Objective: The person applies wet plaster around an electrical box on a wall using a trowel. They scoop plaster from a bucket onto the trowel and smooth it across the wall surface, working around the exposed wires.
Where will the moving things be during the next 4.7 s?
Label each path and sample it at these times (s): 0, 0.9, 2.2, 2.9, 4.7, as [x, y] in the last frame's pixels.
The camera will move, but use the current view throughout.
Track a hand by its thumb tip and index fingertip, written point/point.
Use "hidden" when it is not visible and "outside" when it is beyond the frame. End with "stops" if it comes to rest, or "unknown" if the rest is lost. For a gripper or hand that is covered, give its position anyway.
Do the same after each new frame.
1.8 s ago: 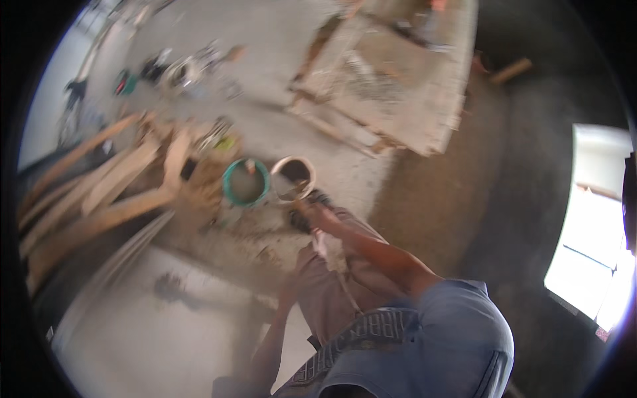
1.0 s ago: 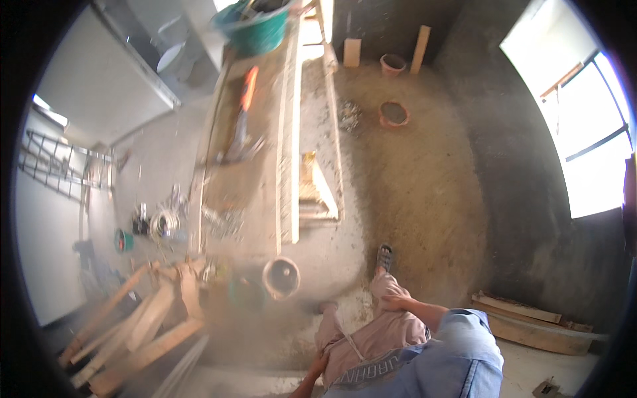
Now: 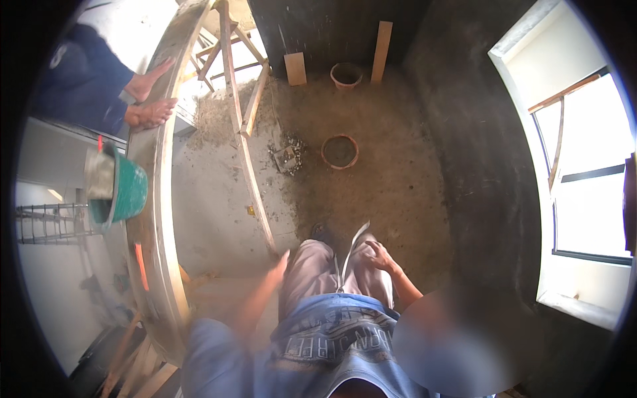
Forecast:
red bucket of plaster: [339, 152] [339, 147] [314, 24] [209, 32] [216, 7]
left hand: [286, 251]/[293, 261] [356, 148]/[351, 152] outside outside [416, 253]/[415, 249]
right hand: [362, 254]/[366, 241] [393, 179]/[397, 175] [345, 33]/[322, 38] [267, 14]/[246, 27] [415, 177]/[408, 175]

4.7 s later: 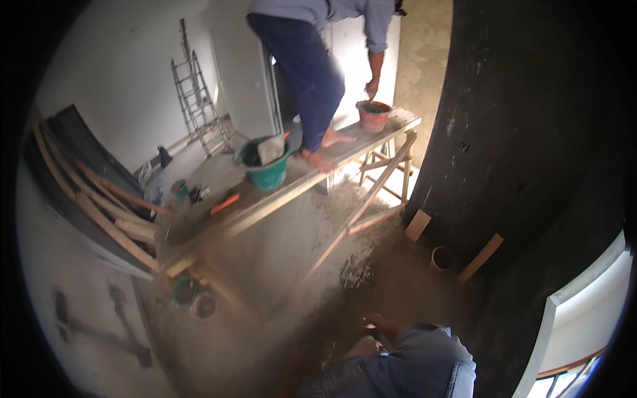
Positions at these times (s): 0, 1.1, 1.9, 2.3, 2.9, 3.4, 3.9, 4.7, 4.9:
flat rectangular plastering trowel: hidden hidden hidden hidden [201, 310] [209, 318] [191, 312] stops
left hand: [295, 350]/[299, 351] outside [170, 377]/[174, 380] [157, 347]/[159, 351] [195, 323]/[195, 323] [213, 320]/[214, 322] [193, 314]/[196, 317] [189, 315]/[193, 317] [187, 316]/[191, 318]
right hand: [359, 325]/[358, 321] [246, 356]/[247, 352] [218, 335]/[222, 334] [175, 327]/[180, 327] [214, 310]/[220, 311] [213, 313]/[222, 313] [212, 321]/[215, 315] [213, 323]/[214, 319] [212, 318]/[212, 314]

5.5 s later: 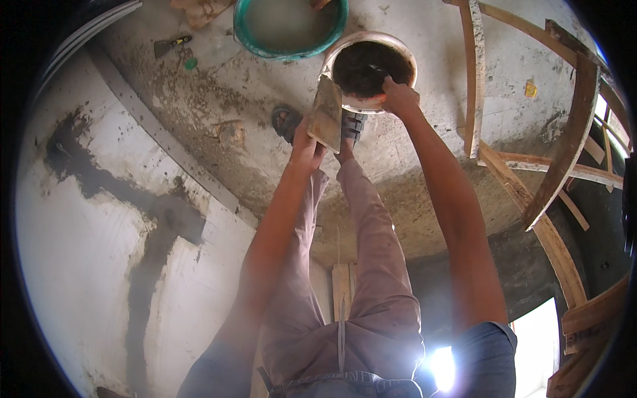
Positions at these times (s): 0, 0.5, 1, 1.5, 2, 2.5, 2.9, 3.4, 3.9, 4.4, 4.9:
flat rectangular plastering trowel: [326, 113] [319, 120] [294, 112] [327, 112] [361, 127] [359, 134] [337, 141] outside hidden [93, 377] [83, 348]
pointed trowel with wooden handle: [379, 73] [368, 80] [353, 91] [394, 140] [402, 166] [429, 95] [385, 93] hidden hidden hidden hidden
left hand: [314, 114]/[323, 110] [311, 125]/[321, 120] [280, 119]/[292, 111] [299, 121]/[321, 112] [332, 137]/[352, 129] [336, 126]/[351, 118] [311, 153]/[328, 140] outside/[177, 383] [200, 382]/[204, 369] outside outside
right hand: [387, 101]/[386, 83] [372, 102]/[372, 87] [367, 109]/[368, 101] [408, 185]/[415, 164] [411, 181]/[428, 168] [425, 148]/[426, 139] [383, 110]/[392, 91] outside/[161, 367] unknown

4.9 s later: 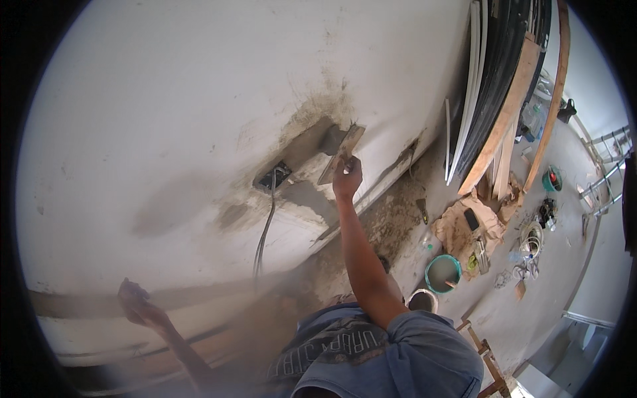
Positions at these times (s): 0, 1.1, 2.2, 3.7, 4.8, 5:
flat rectangular plastering trowel: [341, 153] [367, 142] [339, 146] [296, 121] [319, 150] [316, 130]
left hand: [123, 292]/[126, 278] [109, 281]/[108, 266] [106, 274]/[106, 263] [101, 283]/[100, 273] [91, 266]/[86, 258] [94, 266]/[88, 259]
right hand: [341, 161]/[347, 157] [372, 146]/[369, 134] [343, 152]/[341, 138] [309, 124]/[309, 117] [322, 152]/[330, 139] [319, 150]/[329, 140]

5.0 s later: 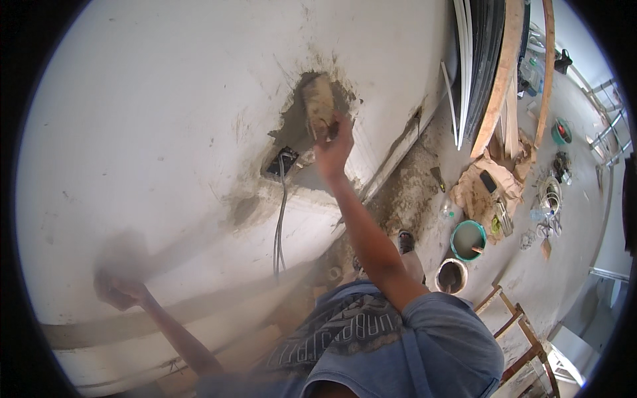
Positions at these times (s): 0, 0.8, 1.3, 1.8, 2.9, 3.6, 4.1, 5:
flat rectangular plastering trowel: [320, 106] [352, 141] [329, 125] [282, 116] [297, 99] [341, 126] [289, 128] [363, 166]
left hand: [112, 277]/[105, 271] [110, 283]/[108, 271] [111, 291]/[105, 275] [112, 290]/[104, 272] [108, 272]/[93, 267] [108, 266]/[91, 265] [108, 267]/[91, 265] [153, 251]/[143, 245]
right hand: [326, 126]/[335, 115] [358, 140]/[355, 136] [336, 126]/[335, 121] [292, 122]/[288, 107] [311, 105]/[314, 98] [346, 130]/[348, 122] [292, 137]/[299, 126] [375, 172]/[364, 159]

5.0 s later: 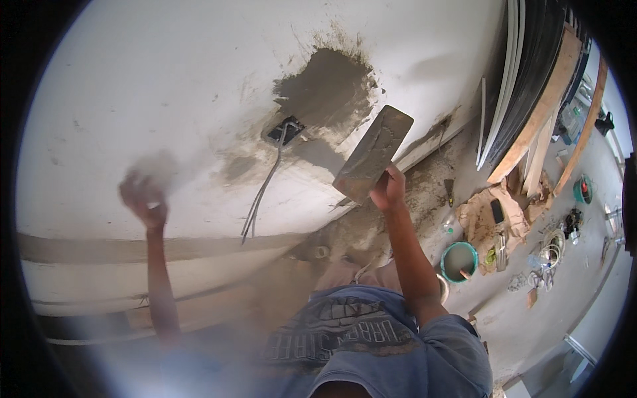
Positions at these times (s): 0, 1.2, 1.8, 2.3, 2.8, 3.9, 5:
flat rectangular plastering trowel: [373, 154] [336, 168] [295, 157] [317, 138] [353, 147] [320, 144] [282, 170]
left hand: [152, 182]/[144, 175] [102, 181]/[88, 173] [104, 184]/[91, 177] [106, 184]/[90, 174] [104, 187]/[89, 178] [109, 186]/[92, 177] [109, 188]/[93, 179]
right hand: [383, 164]/[377, 148] [347, 177]/[346, 164] [308, 177]/[308, 161] [327, 149]/[314, 142] [367, 160]/[365, 146] [331, 160]/[316, 154] [297, 185]/[290, 170]

